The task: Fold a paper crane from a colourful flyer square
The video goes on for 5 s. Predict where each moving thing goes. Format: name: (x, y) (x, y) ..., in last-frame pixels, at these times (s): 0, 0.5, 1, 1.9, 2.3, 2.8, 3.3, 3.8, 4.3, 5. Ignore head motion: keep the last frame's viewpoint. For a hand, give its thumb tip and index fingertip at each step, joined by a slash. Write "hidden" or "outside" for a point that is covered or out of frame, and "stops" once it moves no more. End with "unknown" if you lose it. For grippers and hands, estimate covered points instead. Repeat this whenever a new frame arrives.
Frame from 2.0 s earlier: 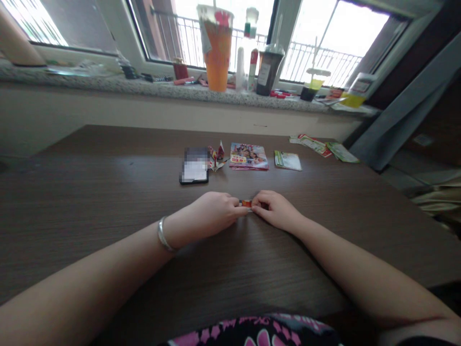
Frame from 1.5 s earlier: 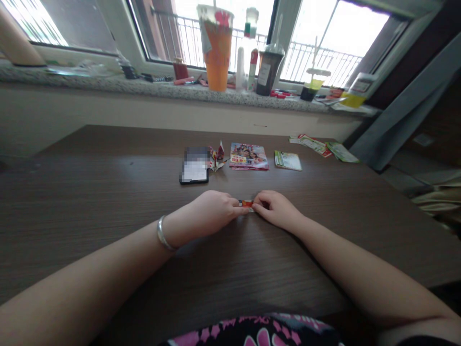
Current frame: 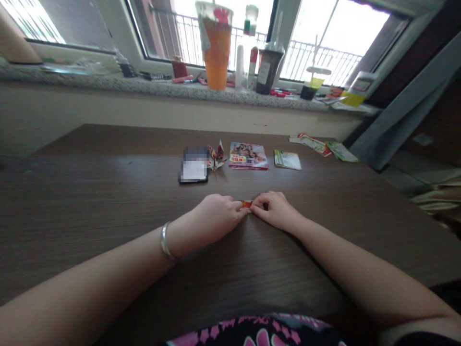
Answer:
left hand: (236, 218)/(247, 214) (237, 218)/(247, 213) (237, 218)/(244, 213) (238, 219)/(243, 216) (237, 217)/(241, 218) (240, 221)/(248, 213) (237, 216)/(236, 219) (238, 217)/(248, 210) (240, 220)/(250, 212) (237, 218)/(238, 218)

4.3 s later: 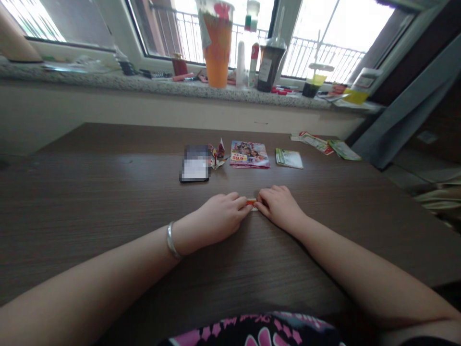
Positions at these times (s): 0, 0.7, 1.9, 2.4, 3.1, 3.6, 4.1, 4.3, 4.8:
left hand: (242, 219)/(252, 211) (239, 217)/(240, 217) (244, 209)/(244, 208) (243, 209)/(244, 205) (242, 205)/(238, 204) (240, 206)/(238, 204) (243, 207)/(240, 208) stops
right hand: (256, 203)/(261, 204) (255, 211)/(255, 209) (256, 204)/(256, 206) (255, 199)/(256, 203) (254, 200)/(251, 201) (255, 204)/(255, 203) (252, 208)/(252, 207) (254, 208)/(252, 206) (255, 206)/(256, 208)

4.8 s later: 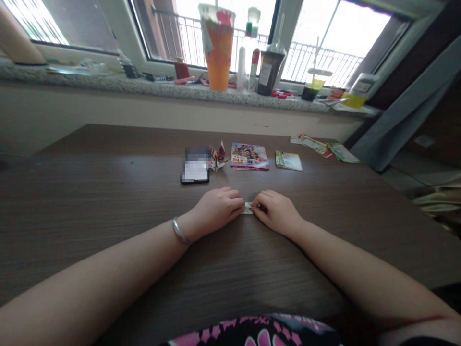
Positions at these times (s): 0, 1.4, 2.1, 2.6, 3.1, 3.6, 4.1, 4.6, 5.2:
left hand: (243, 209)/(238, 210) (246, 209)/(250, 207) (242, 207)/(245, 207) (241, 208)/(246, 208) (242, 211)/(246, 211) (244, 213)/(248, 208) (243, 213)/(245, 209) (243, 213)/(247, 209) (246, 213)/(249, 210)
right hand: (254, 208)/(255, 209) (254, 206)/(255, 207) (254, 205)/(255, 205) (252, 207)/(254, 208) (251, 213)/(250, 209) (253, 210)/(255, 210) (254, 212)/(253, 211) (253, 214)/(255, 215) (255, 220)/(256, 219)

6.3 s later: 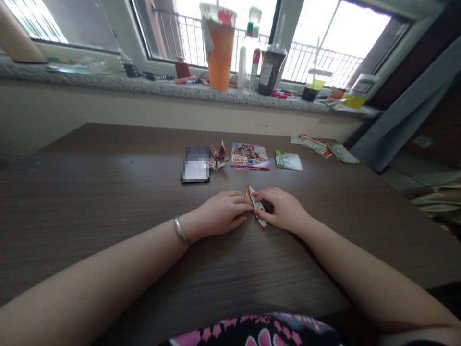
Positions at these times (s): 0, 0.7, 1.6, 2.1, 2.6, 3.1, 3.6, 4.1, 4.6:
partly folded colourful flyer paper: (256, 207) (256, 208) (253, 208) (253, 208) (251, 206) (251, 206) (251, 210) (249, 212) (250, 215)
left hand: (246, 218)/(256, 212) (245, 215)/(256, 209) (245, 215)/(253, 206) (244, 214)/(248, 207) (242, 210)/(249, 204) (242, 209)/(248, 206) (248, 214)/(246, 209) stops

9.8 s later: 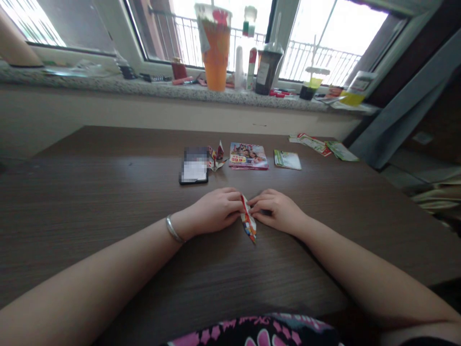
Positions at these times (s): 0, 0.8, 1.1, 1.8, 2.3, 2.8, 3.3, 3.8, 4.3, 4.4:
left hand: (241, 214)/(247, 215) (242, 209)/(243, 204) (242, 212)/(241, 206) (245, 216)/(244, 207) stops

